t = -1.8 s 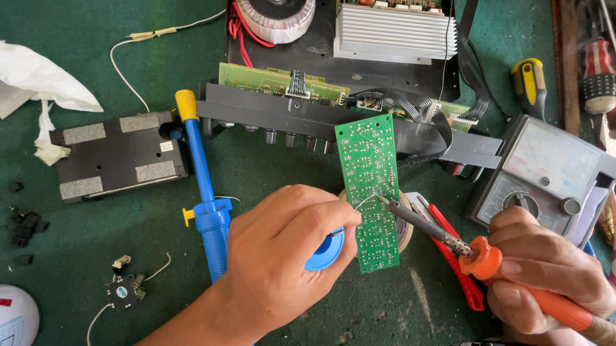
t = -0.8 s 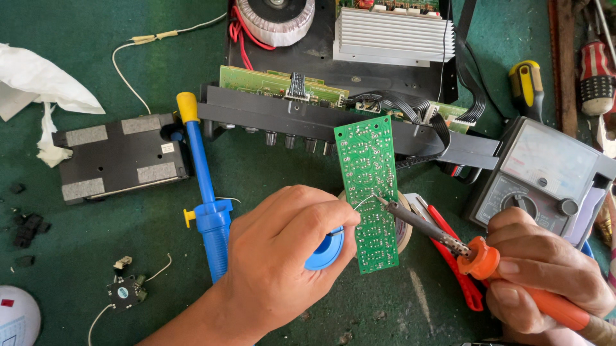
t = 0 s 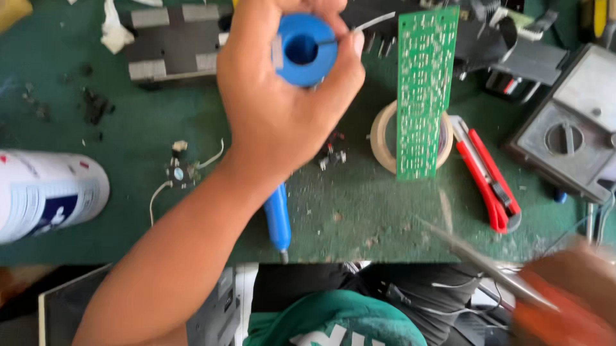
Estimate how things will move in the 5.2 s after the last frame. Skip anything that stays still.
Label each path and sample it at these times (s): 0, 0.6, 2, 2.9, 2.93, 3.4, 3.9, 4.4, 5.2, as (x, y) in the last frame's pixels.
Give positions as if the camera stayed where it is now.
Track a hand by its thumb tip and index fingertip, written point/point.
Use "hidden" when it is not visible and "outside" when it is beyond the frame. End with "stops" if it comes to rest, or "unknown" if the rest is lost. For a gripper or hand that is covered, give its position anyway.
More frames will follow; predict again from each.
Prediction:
blue spool of solder wire: (304, 50) (370, 125) (380, 133) (381, 133) (381, 133) (382, 132) (384, 132) (386, 133) (381, 130)
orange-handled soldering iron: (539, 306) (575, 209) (504, 191) (504, 190) (503, 190) (509, 192) (503, 188) (509, 191) (507, 193)
left hand: (351, 36)/(332, 25) (398, 109)/(406, 103) (398, 103)/(404, 104) stops
right hand: (455, 262)/(458, 251) (584, 237)/(614, 227) (515, 213)/(531, 196) (514, 210)/(531, 194) (514, 211)/(531, 194) (518, 216)/(534, 194) (513, 209)/(529, 192) (519, 215)/(535, 191) (517, 216)/(534, 195)

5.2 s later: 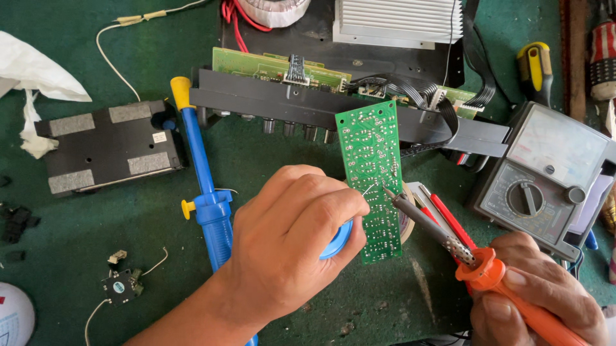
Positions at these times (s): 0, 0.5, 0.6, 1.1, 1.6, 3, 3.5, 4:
blue spool of solder wire: (336, 240) (338, 240) (338, 240) (339, 241) (342, 239) (319, 225) (273, 220) (266, 261)
orange-handled soldering iron: (483, 271) (478, 268) (479, 268) (486, 271) (479, 269) (550, 302) outside outside
left hand: (351, 200)/(357, 207) (349, 198)/(356, 207) (350, 199)/(356, 208) (349, 199)/(358, 209) (352, 197)/(361, 208) (352, 198)/(349, 204) (317, 197)/(300, 203) (319, 243)/(297, 243)
right hand: (497, 297)/(511, 276) (492, 295)/(507, 277) (493, 294)/(508, 277) (501, 299)/(513, 279) (491, 293)/(507, 277) (582, 334)/(573, 310) unknown

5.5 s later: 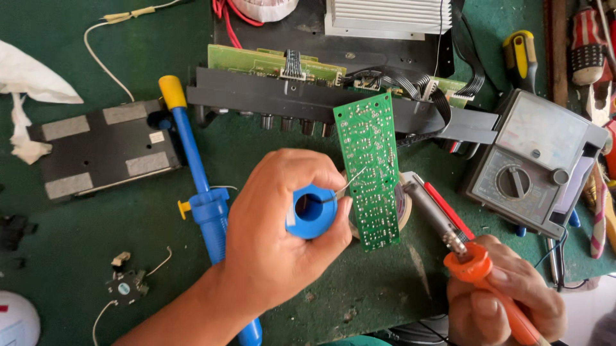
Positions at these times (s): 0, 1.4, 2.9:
blue spool of solder wire: (311, 210) (320, 217) (273, 190)
orange-handled soldering iron: (470, 263) (457, 261) (478, 268)
left hand: (344, 197)/(338, 185) (350, 197)/(348, 192) (317, 173)/(296, 161)
right hand: (492, 294)/(491, 276) (481, 291)/(481, 266) (506, 303)/(506, 275)

